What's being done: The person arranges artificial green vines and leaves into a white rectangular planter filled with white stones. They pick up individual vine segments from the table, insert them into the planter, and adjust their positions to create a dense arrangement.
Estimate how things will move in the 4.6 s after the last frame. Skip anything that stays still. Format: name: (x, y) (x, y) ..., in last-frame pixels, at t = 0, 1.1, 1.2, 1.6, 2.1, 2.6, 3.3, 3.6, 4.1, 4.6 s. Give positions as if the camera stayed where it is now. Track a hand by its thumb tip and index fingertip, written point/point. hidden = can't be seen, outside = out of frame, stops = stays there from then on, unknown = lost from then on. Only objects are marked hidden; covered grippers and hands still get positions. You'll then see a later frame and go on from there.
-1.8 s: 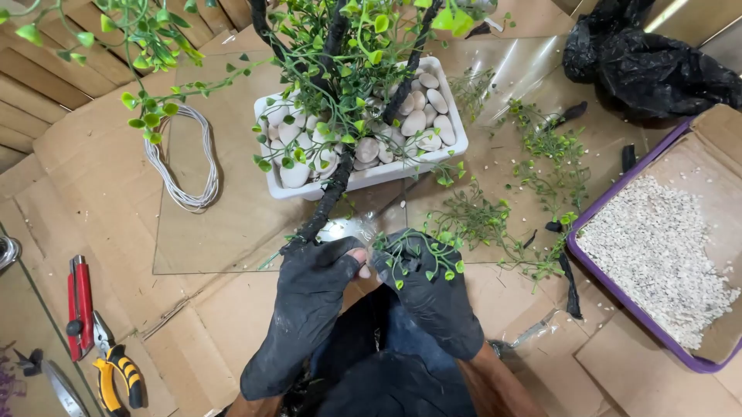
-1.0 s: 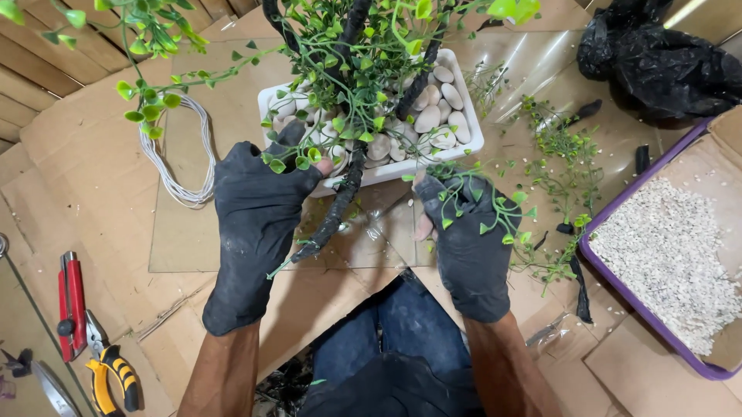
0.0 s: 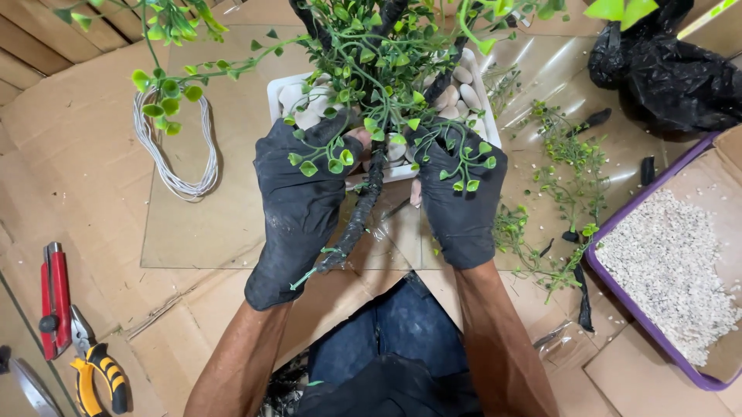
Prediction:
branching green vine sprig: (454, 153) (442, 149) (441, 149) (445, 140) (440, 145) (427, 155) (426, 177) stops
left hand: (366, 134)/(355, 116) (358, 131)/(348, 117) (348, 129)/(349, 118) (357, 130)/(339, 117) (353, 131)/(341, 117) (366, 146)/(362, 135) (330, 171)/(314, 200) (309, 212)/(307, 204) (297, 255)/(343, 255) (341, 244)/(342, 262)
right hand: (418, 136)/(423, 122) (424, 135)/(418, 156) (426, 135)/(411, 150) (446, 143)/(454, 126) (470, 152)/(446, 123) (414, 156)/(433, 147) (469, 219)/(468, 200) (493, 234)/(497, 226) (482, 248)/(485, 254) (504, 246)/(488, 261)

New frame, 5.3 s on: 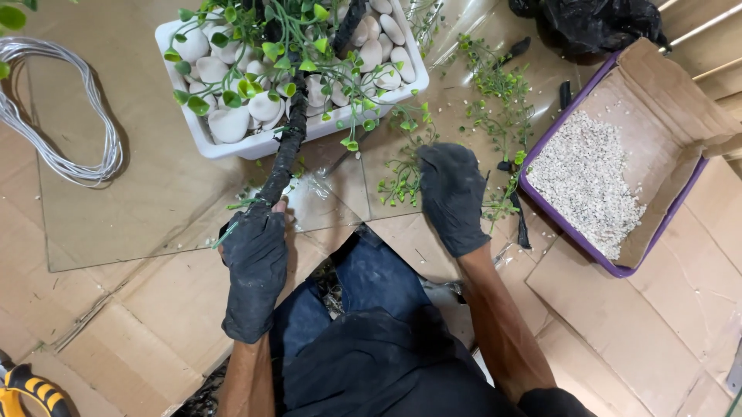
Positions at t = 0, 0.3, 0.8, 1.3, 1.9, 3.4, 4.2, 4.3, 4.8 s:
slender green vine sprig: hidden hidden hidden hidden hidden (433, 206) (401, 220) (404, 215) (429, 173)
small round-leaved vine sprig: hidden hidden hidden hidden (400, 150) (427, 130) stops
tangled bunch of green vines: (414, 176) (412, 179) (457, 160) (450, 144) (466, 181) (505, 123) stops
left hand: (290, 202)/(287, 215) (288, 193)/(287, 208) (310, 208)/(308, 214) (432, 184)/(428, 182) (394, 204)/(382, 195) (351, 226)/(315, 226) (347, 241)/(327, 238) (346, 237)/(324, 237) (350, 229)/(343, 223)
right hand: (423, 160)/(425, 147) (413, 164)/(413, 151) (470, 123)/(470, 119) (452, 129)/(453, 137) (480, 134)/(489, 124) (410, 223)/(404, 219) (387, 215)/(378, 213) (381, 214)/(382, 207) (390, 205)/(397, 194)

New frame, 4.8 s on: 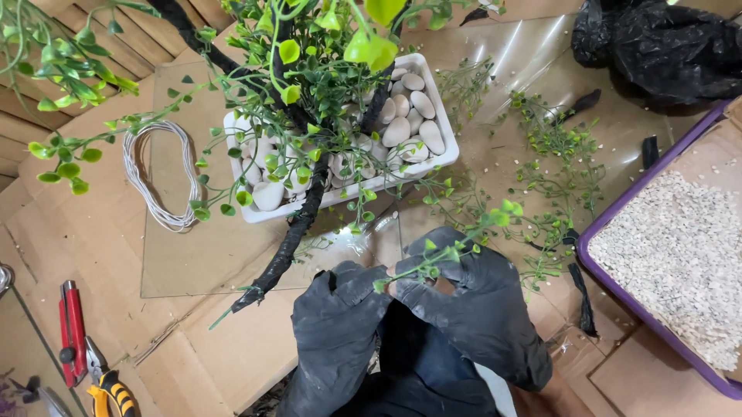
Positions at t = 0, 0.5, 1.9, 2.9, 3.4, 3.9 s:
slender green vine sprig: (452, 247) (528, 176) (342, 72) (334, 71) (335, 66) (335, 64)
left hand: (375, 291)/(367, 285) (360, 273)/(397, 275) (259, 161)/(261, 186) (267, 161)/(267, 170) (271, 156)/(270, 153) (266, 140)/(265, 143)
right hand: (397, 284)/(403, 275) (431, 214)/(430, 200) (344, 93)/(346, 93) (341, 85)/(327, 73) (329, 103)/(322, 92) (368, 24)/(337, 31)

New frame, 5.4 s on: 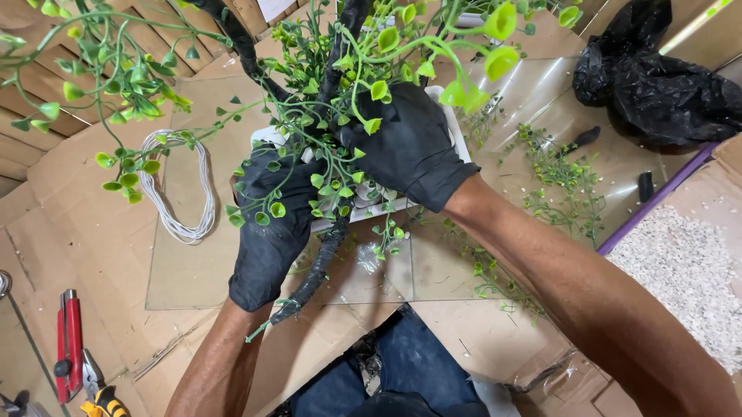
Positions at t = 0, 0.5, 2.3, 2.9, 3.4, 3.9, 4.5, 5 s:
left hand: (243, 180)/(272, 164) (318, 181)/(309, 149) (280, 172)/(296, 160) (325, 184)/(322, 178) (310, 174)/(322, 167) (325, 184)/(330, 164) (317, 186)/(321, 161) (315, 192)/(305, 166)
right hand: (341, 132)/(355, 106) (339, 139)/(355, 104) (395, 85)/(379, 98) (389, 96)/(374, 103) (392, 90)/(387, 105) (349, 138)/(358, 128) (377, 126)/(381, 107) (481, 216)/(479, 205)

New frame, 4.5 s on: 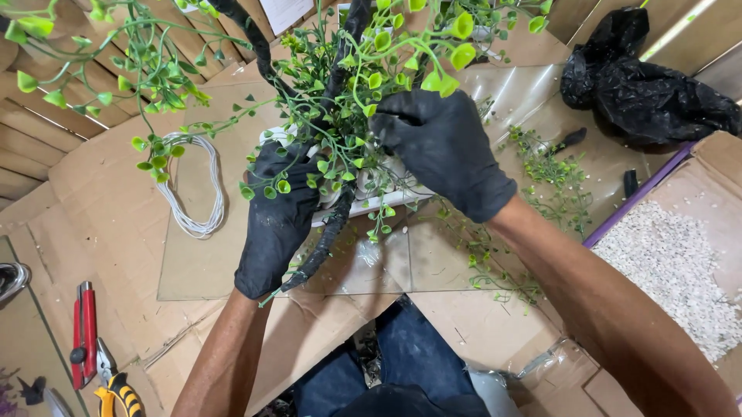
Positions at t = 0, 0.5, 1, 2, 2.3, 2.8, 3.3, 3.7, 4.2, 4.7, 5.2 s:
small round-leaved vine sprig: (461, 229) (461, 229) (461, 229) (461, 229) (461, 229) (461, 229) (461, 229) (461, 229) (458, 214) (454, 215) (443, 237)
left hand: (317, 175)/(321, 153) (315, 182)/(306, 157) (271, 229)/(258, 223) (297, 270)/(302, 262) (297, 271)/(301, 255) (295, 277)/(292, 258) (291, 277)/(293, 268) (284, 280)/(284, 267) (316, 271)/(315, 268) (298, 291)/(314, 279) (404, 281)/(415, 294)
right hand: (371, 117)/(374, 100) (467, 200)/(465, 191) (483, 233)/(489, 216) (481, 234)/(482, 224) (481, 233)/(482, 224) (481, 235)/(480, 226) (479, 235)/(480, 225) (510, 231)/(516, 223) (449, 247)/(461, 230) (483, 226)/(486, 212) (480, 246)/(452, 249)

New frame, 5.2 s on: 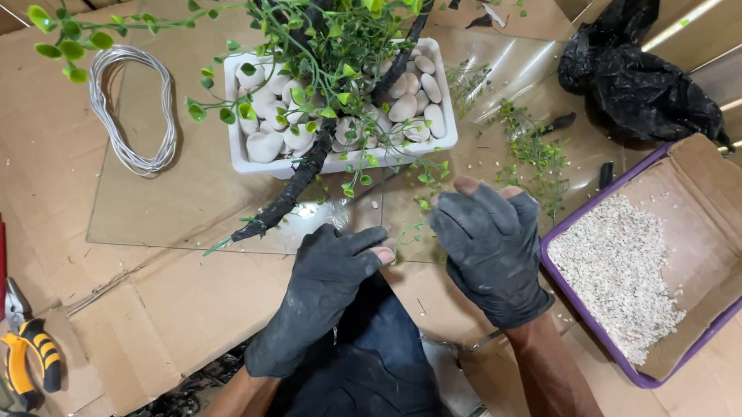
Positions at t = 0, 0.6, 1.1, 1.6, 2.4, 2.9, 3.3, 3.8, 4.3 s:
small round-leaved vine sprig: (422, 203) (373, 213) (295, 280) (257, 272) (181, 138) (202, 89) (205, 81) (225, 63) (226, 65)
left hand: (374, 246)/(383, 260) (373, 273)/(388, 276) (358, 277)/(338, 272) (312, 266)/(312, 252) (244, 131)/(244, 168) (294, 115)/(284, 80) (279, 80)/(278, 91) (324, 107)/(307, 56) (331, 99)/(312, 84)
right hand: (459, 216)/(431, 216) (446, 238)/(449, 231) (367, 286)/(372, 269) (331, 260)/(328, 254) (323, 237)/(330, 224) (345, 240)/(347, 228) (349, 240)/(350, 230) (352, 236)/(351, 223) (331, 204)/(345, 175)

